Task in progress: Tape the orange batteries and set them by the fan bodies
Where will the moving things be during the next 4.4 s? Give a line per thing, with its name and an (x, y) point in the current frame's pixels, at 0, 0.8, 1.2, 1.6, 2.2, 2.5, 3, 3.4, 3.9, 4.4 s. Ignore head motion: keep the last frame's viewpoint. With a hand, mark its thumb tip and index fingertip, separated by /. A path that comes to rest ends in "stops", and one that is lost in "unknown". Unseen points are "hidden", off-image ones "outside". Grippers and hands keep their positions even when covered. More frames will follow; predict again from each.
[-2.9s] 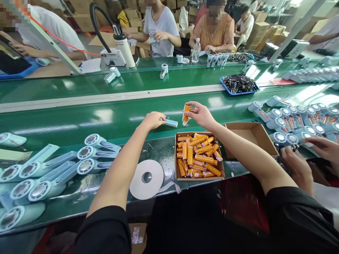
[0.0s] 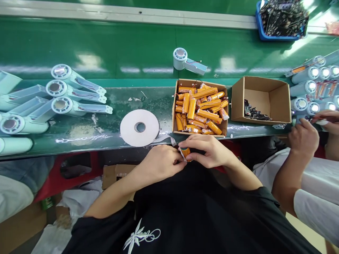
white tape roll: (139, 128) (139, 128) (139, 128) (139, 128) (139, 128) (139, 128) (145, 126) (126, 125) (118, 116) (145, 117)
orange battery: (185, 151) (241, 32) (225, 45) (221, 51) (215, 64) (219, 61) (235, 50) (264, 31) stops
light blue fan body: (186, 62) (197, 59) (204, 64) (206, 64) (207, 64) (210, 64) (222, 53) (251, 26) stops
left hand: (184, 161)/(181, 167) (192, 69)/(196, 60) (199, 66)/(199, 68) (203, 60)/(204, 64) (210, 56)/(209, 61) (213, 56)/(211, 60) (150, 135)/(151, 124) (146, 145)/(132, 133) (139, 134)/(122, 116) (153, 135)/(149, 121)
right hand: (188, 157)/(178, 146) (238, 37)/(249, 14) (221, 52)/(225, 44) (219, 57)/(220, 49) (214, 69)/(210, 66) (211, 74)/(208, 68) unknown

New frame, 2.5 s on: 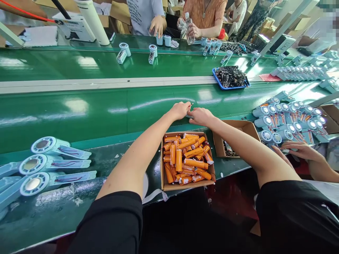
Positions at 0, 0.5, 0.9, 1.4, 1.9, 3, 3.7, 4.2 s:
white tape roll: (145, 185) (133, 189) (111, 203) (102, 192) (132, 185) (139, 177) (125, 180) (125, 180)
orange battery: (195, 116) (203, 117) (216, 117) stops
light blue fan body: (189, 114) (195, 114) (207, 115) stops
orange battery: hidden hidden hidden hidden (175, 165) (189, 183) (216, 168) (222, 156)
light blue fan body: (49, 181) (49, 181) (49, 181) (49, 181) (49, 181) (49, 181) (63, 187) (106, 145)
left hand: (190, 108)/(190, 109) (139, 198)/(139, 183) (134, 217)/(118, 212) (127, 201)/(108, 188) (143, 199)/(137, 188) (165, 187)/(150, 175) (83, 188)/(84, 179) (101, 152)/(110, 151)

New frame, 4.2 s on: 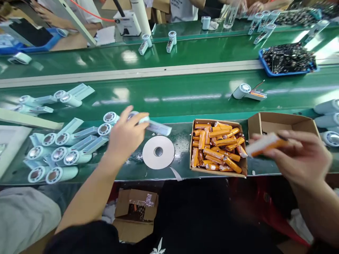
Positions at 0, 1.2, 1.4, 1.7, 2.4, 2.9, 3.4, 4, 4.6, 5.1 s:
white tape roll: (158, 152) (158, 152) (158, 152) (159, 153) (152, 156) (168, 157) (169, 158) (172, 164) (159, 158) (159, 158)
orange battery: (268, 147) (189, 108) (193, 107) (199, 104) (223, 102) stops
light blue fan body: (148, 123) (183, 108) (186, 104) (190, 105) (213, 102) stops
orange battery: hidden hidden hidden hidden hidden (211, 144) (199, 165) (270, 118) (250, 136) (203, 94)
light blue fan body: (116, 123) (116, 123) (116, 123) (116, 123) (116, 123) (116, 123) (116, 123) (116, 123) (118, 122) (172, 105)
left hand: (145, 128)/(151, 128) (186, 101)/(187, 102) (182, 101)/(182, 100) (159, 169)/(161, 155) (168, 173)/(157, 156) (164, 174)/(171, 163) (163, 176)/(174, 165) (169, 178)/(177, 169) (121, 126)/(124, 122) (165, 108)/(167, 110)
right hand: (255, 151)/(273, 137) (187, 114)/(187, 109) (194, 109)/(192, 106) (196, 104)/(194, 97) (202, 160)/(191, 158) (209, 151)/(200, 140) (197, 174)/(199, 171) (249, 128)/(243, 113) (248, 148)/(245, 131) (201, 100)/(202, 85)

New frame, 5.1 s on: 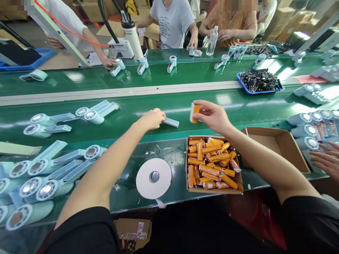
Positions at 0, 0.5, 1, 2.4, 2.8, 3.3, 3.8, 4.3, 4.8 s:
orange battery: (195, 113) (178, 120) (176, 122) hidden hidden hidden hidden hidden hidden
light blue fan body: (165, 121) (175, 121) (172, 118) (183, 118) (185, 117) (188, 117) (192, 117) (195, 117) (199, 116)
pair of light blue fan bodies: (96, 111) (96, 111) (98, 112) (105, 158) stops
light blue fan body: (97, 152) (97, 152) (97, 152) (97, 152) (96, 191) (95, 192) (106, 178) (100, 183) (100, 183)
light blue fan body: (42, 130) (42, 130) (42, 130) (42, 130) (42, 130) (42, 130) (42, 130) (91, 123) (96, 124)
light blue fan body: (49, 119) (49, 119) (49, 119) (49, 119) (49, 119) (49, 119) (49, 119) (85, 116) (86, 120)
left hand: (159, 123)/(161, 125) (173, 114)/(174, 117) (140, 105)/(133, 99) (117, 184)/(118, 164) (103, 172)/(110, 160) (102, 185)/(104, 170) (107, 166)/(109, 153) (92, 127)/(94, 123) (99, 126)/(98, 121)
right hand: (194, 118)/(194, 104) (177, 123)/(175, 118) (177, 123)/(178, 124) (186, 123)/(187, 122) (189, 122)/(189, 121) (193, 122)/(193, 119) (197, 121)/(196, 119) (201, 121)/(199, 120) (204, 121)/(201, 119)

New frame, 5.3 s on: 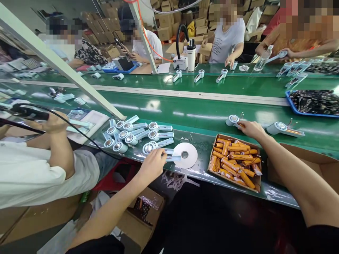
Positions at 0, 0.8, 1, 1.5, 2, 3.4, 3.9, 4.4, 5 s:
white tape roll: (185, 155) (185, 155) (186, 156) (191, 157) (199, 156) (227, 163) (223, 165) stops
light blue fan body: (235, 122) (240, 123) (244, 123) (308, 132) stops
light blue fan body: (166, 158) (160, 153) (164, 155) (164, 155) (164, 155) (164, 155) (180, 144) (208, 124) (210, 125)
light blue fan body: (164, 152) (153, 150) stops
orange battery: hidden hidden hidden hidden hidden (299, 149) (246, 128) (220, 118) (228, 122)
left hand: (163, 160)/(167, 158) (173, 162)/(180, 152) (176, 166)/(187, 161) (192, 169)/(193, 156) (198, 168)/(202, 160) (220, 185)/(226, 167) (175, 146)/(182, 142) (207, 125)/(207, 125) (214, 118)/(212, 118)
right hand: (238, 127)/(237, 124) (243, 128)/(249, 122) (248, 125)/(252, 119) (198, 185)/(198, 183) (228, 163)/(227, 158) (305, 152)/(327, 140) unknown

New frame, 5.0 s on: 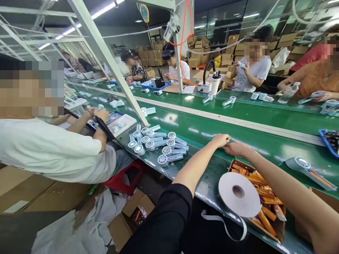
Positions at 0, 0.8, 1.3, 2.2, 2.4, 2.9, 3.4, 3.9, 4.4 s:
white tape roll: (239, 193) (223, 180) (220, 173) (223, 183) (224, 184) (229, 180) (234, 191) (231, 191) (231, 191)
light blue fan body: (226, 146) (267, 156) stops
light blue fan body: (167, 159) (167, 159) (167, 159) (167, 159) (167, 159) (167, 159) (167, 159) (193, 153) (222, 143)
orange battery: (250, 147) (273, 160) stops
orange battery: hidden hidden (259, 177) (286, 196) (268, 192) (267, 192) (338, 197) (327, 208) (232, 140)
left hand: (230, 140)/(228, 140) (219, 190)/(229, 184) (213, 184)/(224, 177) (214, 192)/(225, 187) (212, 191)/(229, 189) (221, 190)/(240, 189) (220, 201)/(228, 187) (190, 157)/(196, 155) (223, 141)/(221, 140)
right hand: (226, 150)/(223, 147) (247, 228)/(240, 209) (262, 189)/(253, 179) (284, 202)/(286, 195) (276, 201)/(265, 184) (260, 195)/(257, 181) (333, 197)/outside (313, 206)/(336, 198) (230, 141)/(230, 137)

